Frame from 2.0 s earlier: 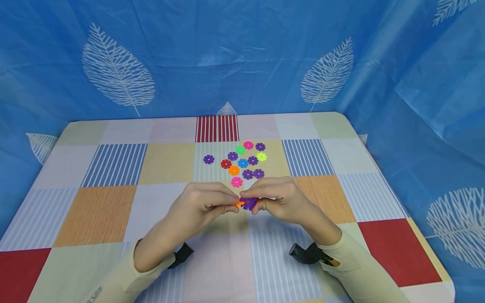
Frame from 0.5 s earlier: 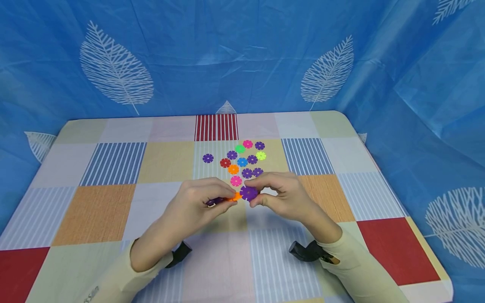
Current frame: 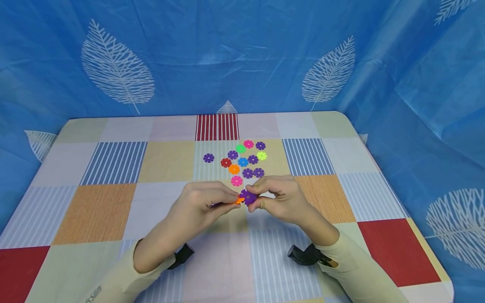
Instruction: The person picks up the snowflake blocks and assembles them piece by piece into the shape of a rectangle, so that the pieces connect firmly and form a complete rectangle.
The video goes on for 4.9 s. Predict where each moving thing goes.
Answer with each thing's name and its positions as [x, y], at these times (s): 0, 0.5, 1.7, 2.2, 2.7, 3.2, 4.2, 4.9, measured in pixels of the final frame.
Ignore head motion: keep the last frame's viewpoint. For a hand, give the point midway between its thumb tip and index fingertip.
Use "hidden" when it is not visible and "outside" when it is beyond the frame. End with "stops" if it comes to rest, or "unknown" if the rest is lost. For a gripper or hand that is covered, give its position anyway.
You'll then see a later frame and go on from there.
multicolored snowflake block chain: [237, 201] [236, 198] [234, 197] [237, 202] [236, 200] [227, 192] stops
purple snowflake block: [248, 197] [248, 195] [250, 193] [247, 199] [247, 197] [238, 188] [242, 193] [240, 193]
pink snowflake block: [236, 181] [236, 181] [236, 181] [236, 181] [236, 181] [236, 181] hidden [251, 195]
left hand: [241, 206] [239, 202] [237, 203] [239, 207] [238, 205] [230, 196] [232, 199] [231, 200]
right hand: [250, 204] [250, 200] [251, 196] [249, 206] [249, 202] [248, 183] [248, 196] [251, 197]

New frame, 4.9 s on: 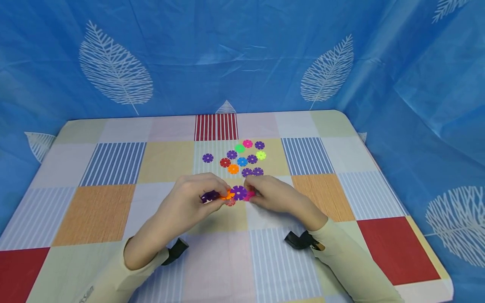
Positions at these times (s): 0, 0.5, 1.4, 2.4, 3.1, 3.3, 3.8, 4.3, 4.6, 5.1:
multicolored snowflake block chain: [227, 195] [220, 194] [218, 194] [221, 195] [225, 198] [224, 199] [221, 194] [223, 192] [222, 193] [217, 199]
purple snowflake block: [239, 193] [233, 190] [231, 193] [232, 194] [234, 196] [233, 196] [233, 192] [235, 190] [234, 191] [228, 199]
pink snowflake block: [249, 194] [249, 188] [246, 188] [242, 192] [243, 194] [242, 193] [242, 191] [246, 190] [246, 191] [239, 198]
left hand: [229, 200] [234, 191] [239, 194] [237, 198] [239, 199] [240, 198] [232, 194] [225, 190] [227, 192] [226, 196]

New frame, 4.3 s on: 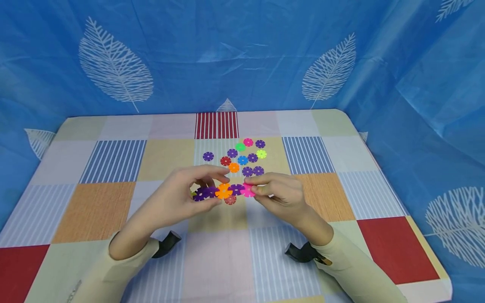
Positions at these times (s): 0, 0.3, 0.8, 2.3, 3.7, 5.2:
multicolored snowflake block chain: [224, 192] [223, 193] [218, 199] [227, 211] [221, 199] [225, 203]
purple snowflake block: [236, 189] [235, 191] [229, 198] [233, 200] [222, 190] [225, 194]
pink snowflake block: [248, 191] [248, 192] [240, 197] [241, 193] [222, 180] [223, 184]
red snowflake block: [230, 199] [230, 199] hidden hidden [234, 200] [246, 180]
left hand: [226, 190] [228, 192] [227, 195] [238, 194] [224, 181] [228, 183]
right hand: [253, 195] [253, 195] [244, 198] [244, 190] [235, 204] [247, 179]

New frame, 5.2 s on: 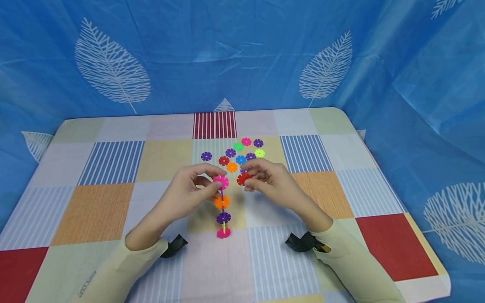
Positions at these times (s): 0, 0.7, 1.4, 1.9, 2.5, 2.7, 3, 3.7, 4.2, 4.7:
multicolored snowflake block chain: [222, 202] [229, 209] [228, 217] [231, 215] [230, 217] [230, 215] [230, 213] [230, 214] [231, 215] [229, 211]
purple snowflake block: [222, 193] [227, 200] [227, 208] [229, 206] [229, 208] [228, 206] [228, 205] [227, 206] [228, 206] [226, 202]
pink snowflake block: [221, 183] [225, 190] [227, 197] [228, 196] [229, 198] [228, 195] [226, 195] [226, 196] [226, 196] [225, 191]
red snowflake block: [243, 179] [238, 187] [238, 195] [239, 194] [237, 196] [236, 195] [237, 194] [237, 196] [237, 196] [236, 191]
left hand: [225, 182] [230, 190] [232, 196] [233, 195] [234, 197] [232, 196] [230, 197] [230, 199] [230, 198] [230, 194]
right hand: [245, 178] [241, 190] [243, 197] [242, 196] [240, 200] [238, 198] [243, 187] [256, 171] [258, 175] [253, 176]

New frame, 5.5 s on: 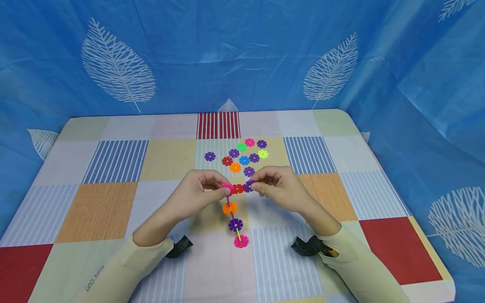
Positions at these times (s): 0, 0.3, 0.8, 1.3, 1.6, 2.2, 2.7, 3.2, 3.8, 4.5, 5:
multicolored snowflake block chain: [230, 209] [231, 208] [231, 209] [233, 213] [233, 215] [229, 211] [228, 211] [224, 211] [221, 210] stops
pink snowflake block: [226, 189] [226, 188] [226, 189] [228, 193] [229, 194] [226, 191] [225, 189] [218, 190] stops
red snowflake block: [237, 189] [237, 189] [237, 190] [240, 193] [240, 194] [238, 192] [237, 190] [229, 190] [225, 188] stops
purple snowflake block: [249, 186] [249, 187] [250, 187] [252, 190] [254, 190] [249, 189] [248, 189] [241, 189] [236, 187] stops
right hand: [253, 186] [253, 188] [252, 190] [253, 193] [254, 194] [250, 195] [247, 194] [240, 194] [257, 168] [256, 176] [252, 180]

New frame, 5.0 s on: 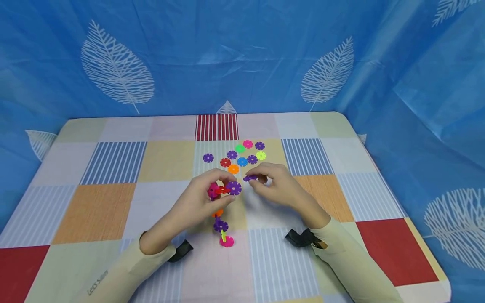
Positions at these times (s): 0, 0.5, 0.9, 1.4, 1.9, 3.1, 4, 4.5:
multicolored snowflake block chain: [218, 213] [215, 212] [214, 212] [215, 216] stops
purple snowflake block: [250, 178] [246, 178] [245, 182] [242, 188] stops
purple snowflake block: [252, 159] [252, 159] [252, 159] [252, 159] [252, 159] [252, 159] [255, 173] [256, 175]
right hand: [250, 180] [248, 184] [245, 187] [243, 191] [241, 195] [257, 162] [256, 174] [256, 177]

